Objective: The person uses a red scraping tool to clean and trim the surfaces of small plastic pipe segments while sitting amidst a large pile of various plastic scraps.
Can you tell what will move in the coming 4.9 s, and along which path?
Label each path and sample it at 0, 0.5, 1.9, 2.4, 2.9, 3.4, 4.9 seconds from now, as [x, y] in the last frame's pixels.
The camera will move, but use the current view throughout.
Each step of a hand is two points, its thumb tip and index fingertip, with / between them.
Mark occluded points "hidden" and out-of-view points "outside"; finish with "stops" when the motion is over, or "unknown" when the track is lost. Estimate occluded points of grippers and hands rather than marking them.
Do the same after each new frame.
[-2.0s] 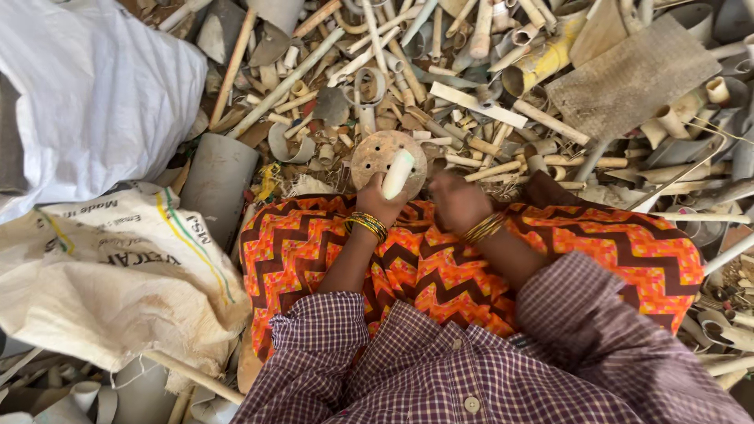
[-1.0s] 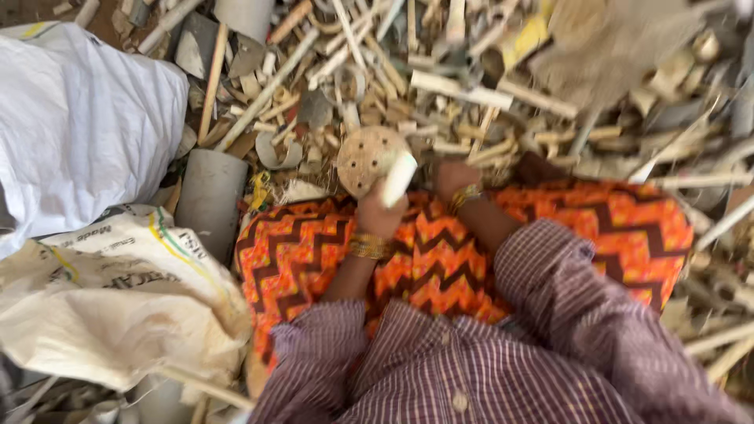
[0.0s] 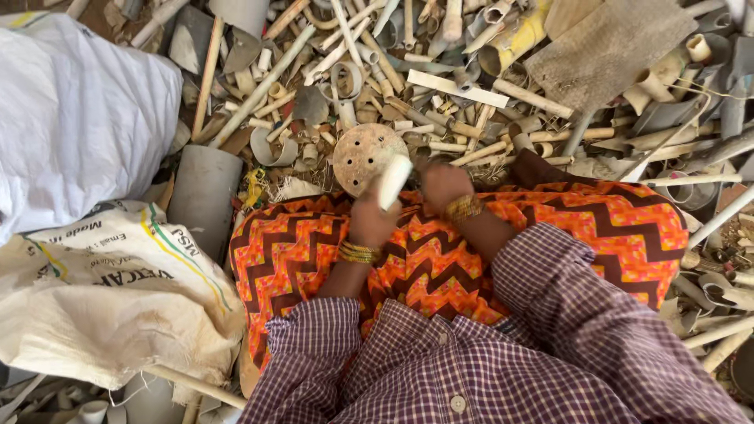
right hand: [428, 192]/[433, 178] [422, 186]/[423, 179] [428, 191]/[431, 183] [412, 176]/[421, 177] [428, 163]/[433, 159] [432, 176]/[441, 166] [406, 184]/[412, 179]

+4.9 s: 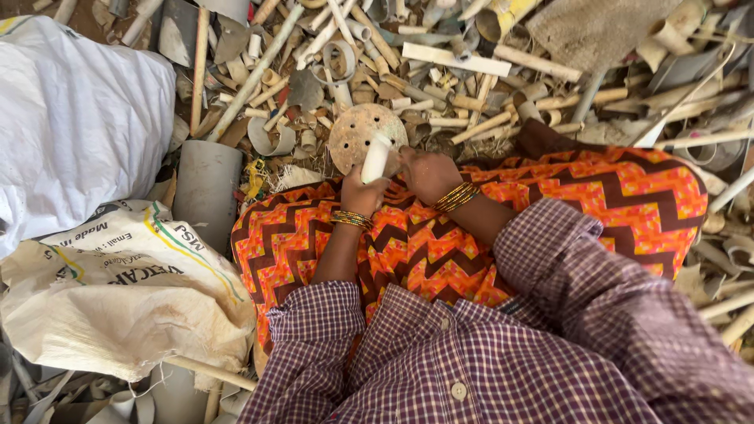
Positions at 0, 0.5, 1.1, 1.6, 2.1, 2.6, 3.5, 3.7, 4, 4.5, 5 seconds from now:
red scraping tool with blue handle: [386, 144] [392, 125] [400, 102] [367, 120] [355, 152] [389, 136] [439, 74] [464, 62] [526, 96] [632, 133] [622, 119]
short white pipe segment: [376, 159] [376, 157] [381, 153] [382, 159] [370, 144] [372, 149] [123, 150] outside hidden hidden hidden
left hand: [386, 178]/[380, 166] [386, 177]/[384, 166] [402, 176]/[385, 153] [388, 169]/[381, 149] [366, 166]/[355, 146] [375, 164]/[364, 149] [164, 170]/[129, 179] outside outside [355, 68]/[352, 56] [430, 111]/[430, 102]
right hand: [401, 162]/[407, 156] [402, 164]/[407, 155] [398, 144]/[400, 150] [390, 172]/[396, 148] [401, 178]/[394, 160] [406, 158]/[409, 146] [430, 126]/[447, 115] [441, 115]/[454, 104] [497, 100]/[508, 83] [620, 194]/[626, 167] [615, 181]/[630, 142]

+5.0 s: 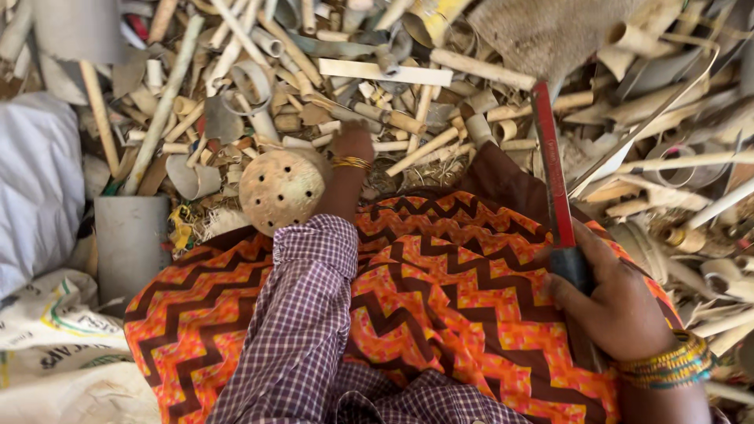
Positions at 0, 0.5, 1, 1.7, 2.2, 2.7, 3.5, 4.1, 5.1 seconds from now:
red scraping tool with blue handle: [557, 194] [548, 185] [527, 127] [376, 155] [387, 165] [550, 190] [533, 170] [435, 198] [379, 276]
thin white pipe piece: hidden [296, 149] [277, 169] [153, 173] hidden hidden hidden hidden hidden
short wide grey-brown pipe segment: hidden hidden hidden hidden hidden hidden [342, 143] [267, 213] [279, 229]
left hand: [365, 137]/[364, 124] [352, 125]/[351, 120] [248, 217]/[253, 212] [150, 239]/[158, 234] outside [338, 170]/[335, 167] [337, 168]/[323, 134] [271, 228]/[248, 213] [291, 248]/[263, 210]
right hand: [549, 281]/[569, 222] [548, 282]/[567, 214] [469, 266]/[478, 238] [392, 216]/[406, 200] [401, 235]/[411, 220] [522, 282]/[535, 263] [519, 281]/[532, 244] [448, 276]/[461, 235] [396, 302]/[381, 260]

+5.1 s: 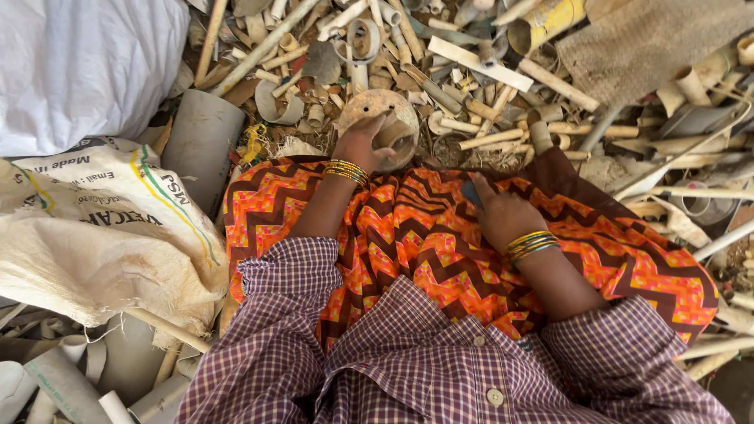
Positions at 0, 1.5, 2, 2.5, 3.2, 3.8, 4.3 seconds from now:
red scraping tool with blue handle: [470, 191] [452, 174] [437, 183] [442, 171] [435, 163] [431, 145] [430, 145]
short wide grey-brown pipe segment: [389, 133] [387, 125] [389, 129] [387, 131] [384, 126] stops
left hand: [391, 153]/[384, 112] [384, 136]/[364, 104] [383, 143]/[370, 106] [383, 146]/[374, 107] [379, 139]/[365, 107] stops
right hand: [479, 215]/[476, 178] [473, 204]/[466, 175] [461, 208]/[452, 187] [457, 198]/[454, 177] [467, 198]/[469, 178] [454, 192]/[458, 172] [450, 190]/[457, 169]

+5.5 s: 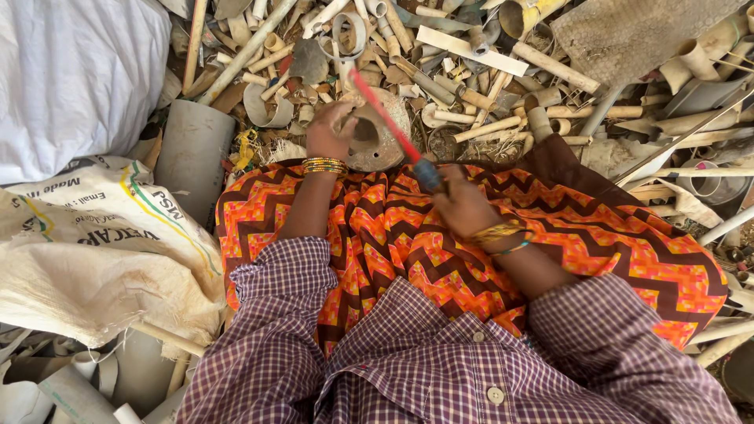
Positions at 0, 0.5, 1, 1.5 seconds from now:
red scraping tool with blue handle: [396, 130] [388, 129] [396, 147] [383, 130]
left hand: [352, 120]/[347, 101] [377, 145]/[345, 102] stops
right hand: [438, 195]/[441, 175] [418, 197]/[430, 179] [418, 194]/[430, 170] [425, 194]/[435, 179]

